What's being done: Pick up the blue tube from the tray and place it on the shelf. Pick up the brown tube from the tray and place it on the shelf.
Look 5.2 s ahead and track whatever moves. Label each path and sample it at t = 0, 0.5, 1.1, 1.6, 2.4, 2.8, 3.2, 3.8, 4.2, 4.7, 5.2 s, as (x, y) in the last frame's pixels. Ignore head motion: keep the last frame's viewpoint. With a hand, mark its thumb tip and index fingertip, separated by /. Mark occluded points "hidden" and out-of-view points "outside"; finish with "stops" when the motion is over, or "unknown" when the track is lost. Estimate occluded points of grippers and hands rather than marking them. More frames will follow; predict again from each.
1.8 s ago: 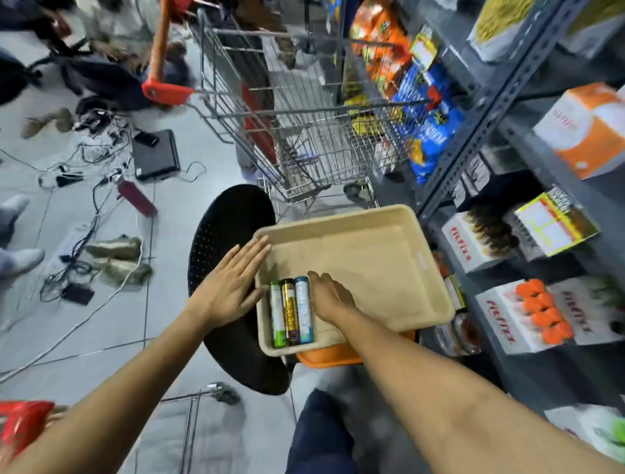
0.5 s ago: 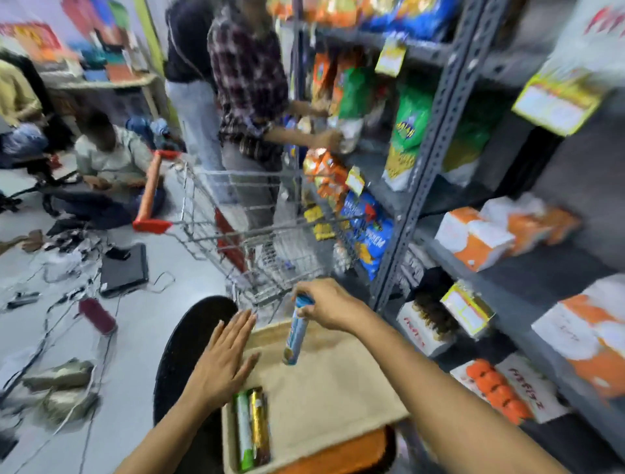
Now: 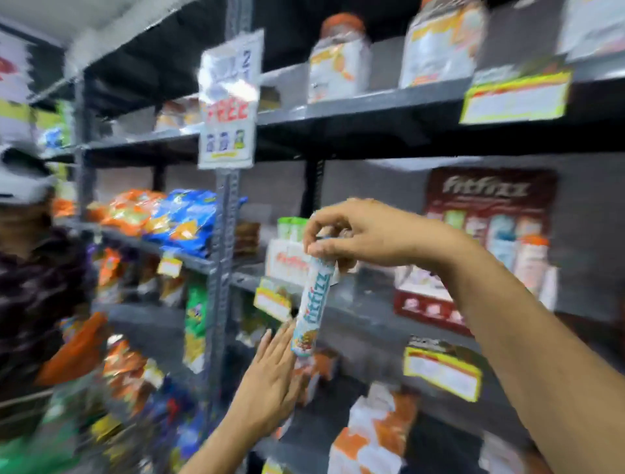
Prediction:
blue fitfizz tube: (312, 301) outside outside outside hidden hidden hidden hidden hidden hidden hidden
brown fitfizz tube: outside outside outside outside outside outside outside outside outside outside (200, 323)
left hand: (311, 366)/(308, 328) outside outside outside/(623, 355) (521, 405)/(504, 353) outside outside outside outside outside (191, 403)/(199, 379)
right hand: (311, 254)/(311, 254) outside outside outside outside outside outside outside outside outside (185, 264)/(198, 265)

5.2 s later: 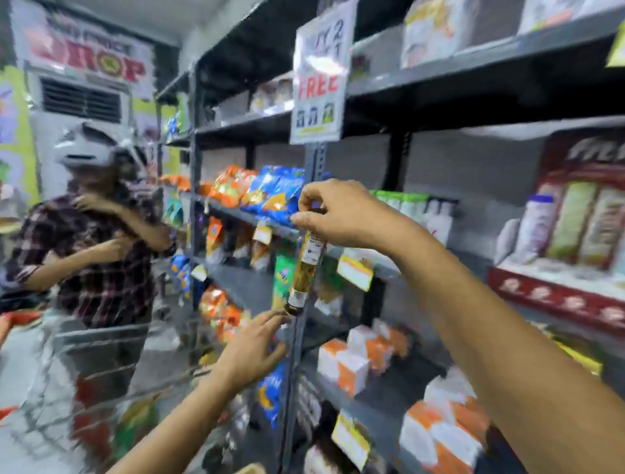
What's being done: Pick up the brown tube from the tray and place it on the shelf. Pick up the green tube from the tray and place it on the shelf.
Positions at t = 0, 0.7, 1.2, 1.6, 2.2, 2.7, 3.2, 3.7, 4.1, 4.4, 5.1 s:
brown fitfizz tube: (306, 264) (590, 211) (616, 228) (605, 228) (604, 235) (595, 218) stops
green fitfizz tube: outside outside outside outside outside outside outside outside outside outside (233, 341)
left hand: (284, 342)/(289, 325) (489, 274)/(487, 251) (484, 283)/(486, 288) (478, 285)/(476, 294) (479, 286)/(478, 295) (358, 338)/(359, 314) outside outside outside outside (206, 417)/(212, 391)
right hand: (290, 218)/(299, 220) (599, 150)/(576, 148) outside/(614, 183) (623, 186)/(600, 183) outside/(591, 199) (404, 283)/(400, 270) outside outside outside outside (229, 308)/(229, 302)

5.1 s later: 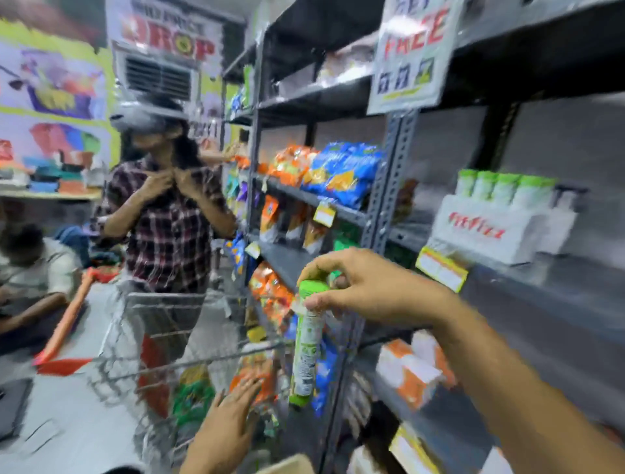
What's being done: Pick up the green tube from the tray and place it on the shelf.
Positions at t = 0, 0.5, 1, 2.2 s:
green fitfizz tube: (307, 344) (532, 203) outside outside
left hand: (259, 411)/(266, 383) (455, 286)/(472, 264) (623, 280)/outside (601, 299)/(606, 311)
right hand: (303, 303)/(302, 294) (528, 165)/(526, 162) outside outside

